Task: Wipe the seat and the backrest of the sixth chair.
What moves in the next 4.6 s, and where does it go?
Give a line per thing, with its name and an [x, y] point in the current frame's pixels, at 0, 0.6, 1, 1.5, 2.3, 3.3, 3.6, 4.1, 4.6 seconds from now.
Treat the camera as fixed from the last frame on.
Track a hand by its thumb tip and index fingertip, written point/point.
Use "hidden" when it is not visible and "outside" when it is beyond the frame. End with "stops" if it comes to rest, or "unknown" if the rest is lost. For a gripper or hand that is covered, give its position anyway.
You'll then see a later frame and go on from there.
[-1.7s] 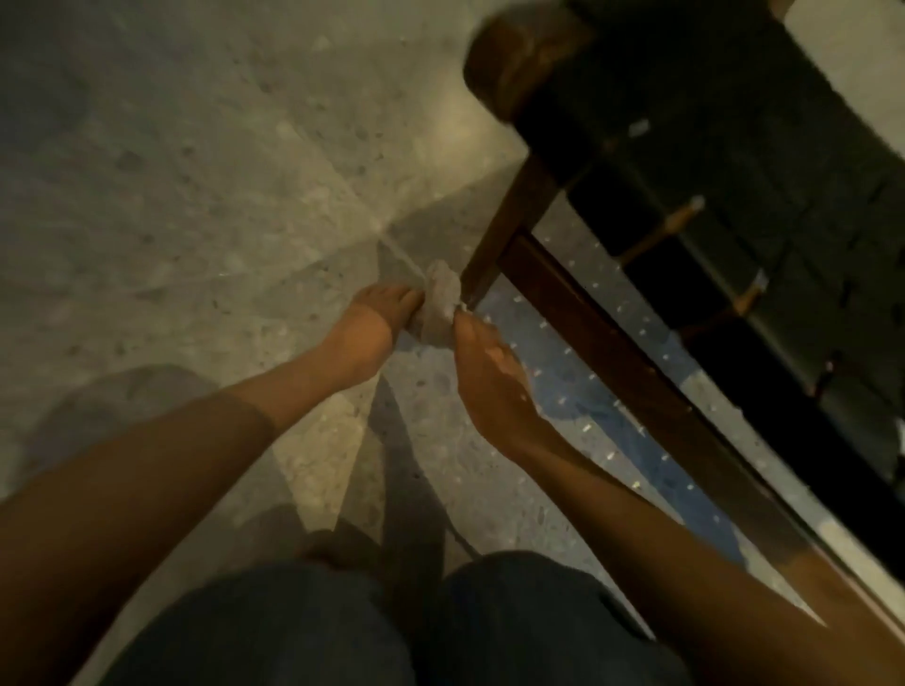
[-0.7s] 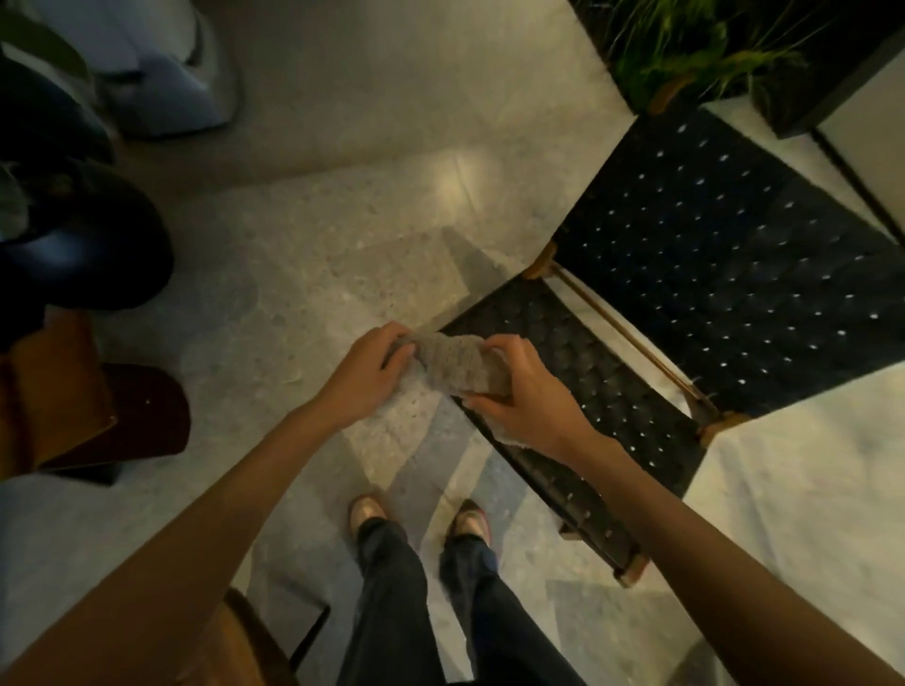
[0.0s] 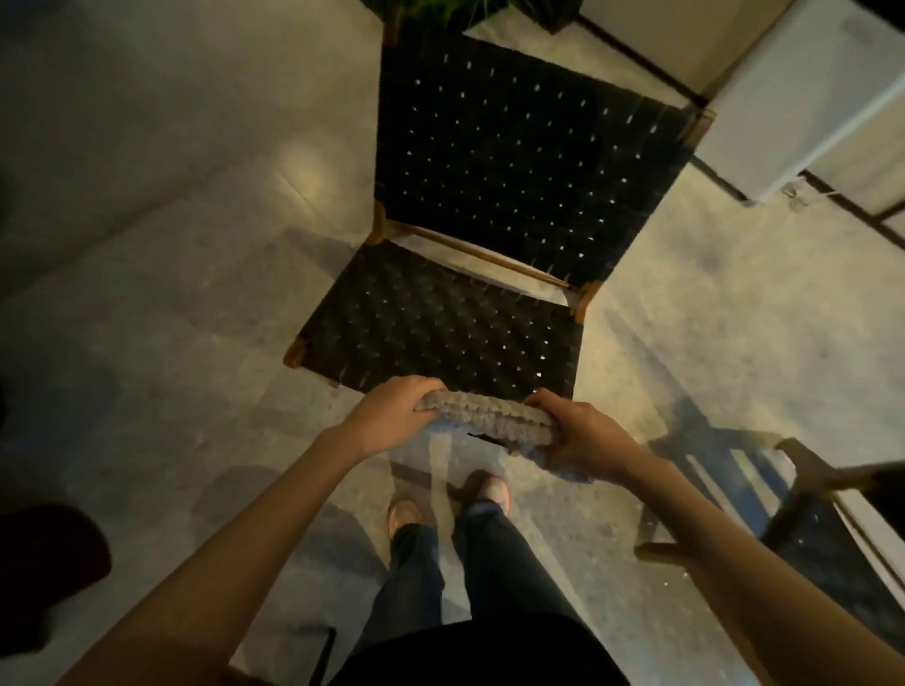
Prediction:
gray textured cleaning cloth: [488, 417] [579, 376] [552, 385] [552, 394] [571, 348] [564, 434] [567, 410] [569, 438] [577, 311]
left hand: [442, 407]/[448, 402] [546, 390]/[547, 372] [572, 417]/[566, 406] [529, 368]/[526, 352] [531, 356]/[529, 341] [519, 422]/[522, 401] [513, 426]/[521, 404] [514, 426]/[522, 399] [528, 366]/[533, 348]
right hand: [521, 448]/[516, 412] [614, 366]/[597, 355] [577, 383]/[569, 369] [565, 350]/[586, 341] [573, 314]/[578, 302] [556, 403]/[558, 382] [555, 394]/[563, 372] [560, 403]/[561, 385] [569, 325]/[579, 301]

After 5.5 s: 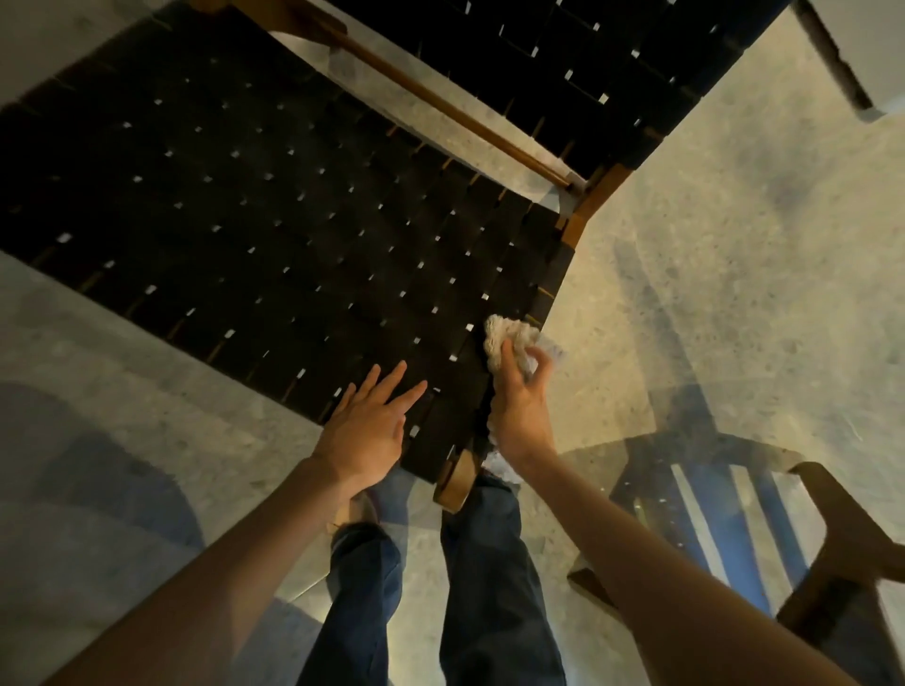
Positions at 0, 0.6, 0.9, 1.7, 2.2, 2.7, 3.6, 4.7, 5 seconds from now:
gray textured cleaning cloth: [515, 371] [407, 532] hidden hidden hidden hidden outside [134, 46] [41, 110]
left hand: [405, 412]/[424, 369] [279, 487]/[295, 402] unknown
right hand: [495, 394]/[506, 336] [418, 530]/[407, 468] unknown

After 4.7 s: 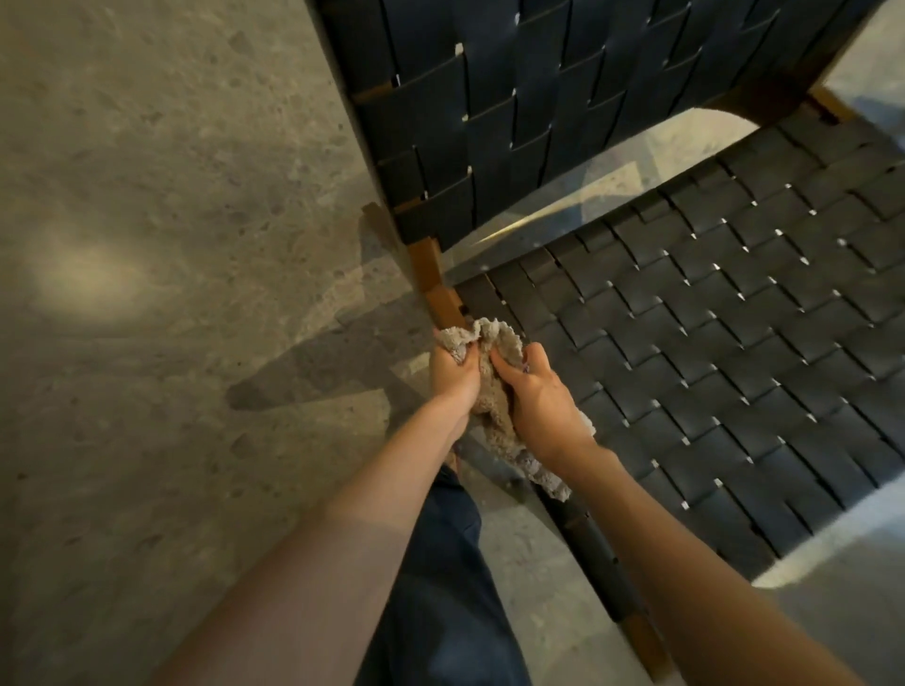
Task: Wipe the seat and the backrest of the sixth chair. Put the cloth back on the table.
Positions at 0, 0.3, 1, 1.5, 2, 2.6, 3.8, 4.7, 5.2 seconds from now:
gray textured cleaning cloth: [495, 396] [570, 510] outside hidden hidden hidden hidden outside outside
left hand: [474, 339]/[459, 340] [544, 460]/[525, 447] outside/[674, 680] unknown
right hand: [490, 397]/[485, 336] [586, 521]/[560, 461] outside unknown

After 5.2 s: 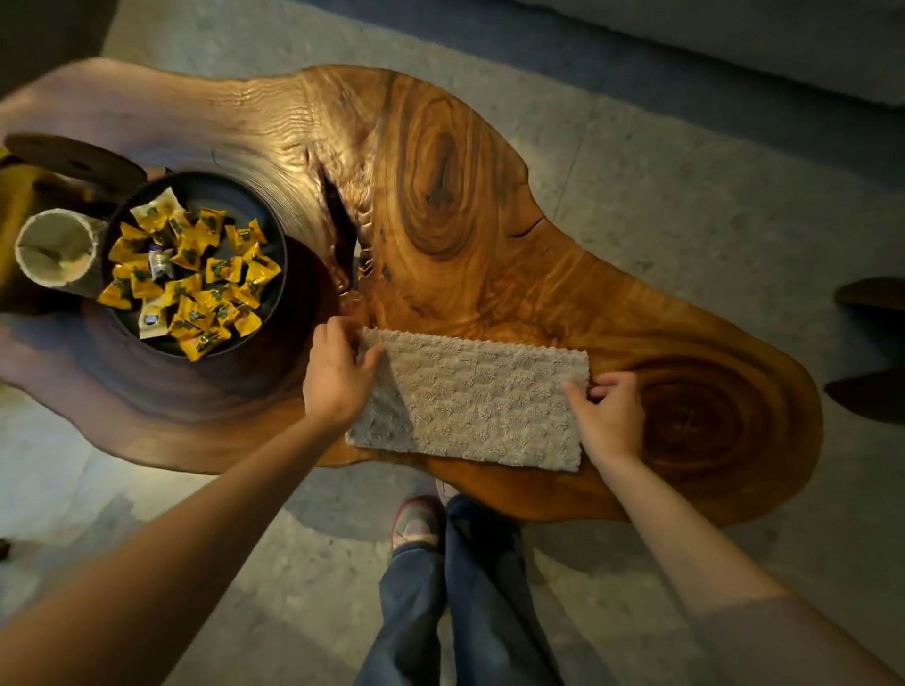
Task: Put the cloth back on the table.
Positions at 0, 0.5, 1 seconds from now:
gray textured cleaning cloth: [470, 399] [450, 403] [425, 396]
left hand: [379, 342]/[357, 328] [382, 394]/[368, 372] [354, 400]/[360, 376]
right hand: [566, 377]/[594, 380] [513, 382]/[527, 377] [380, 384]/[388, 380]

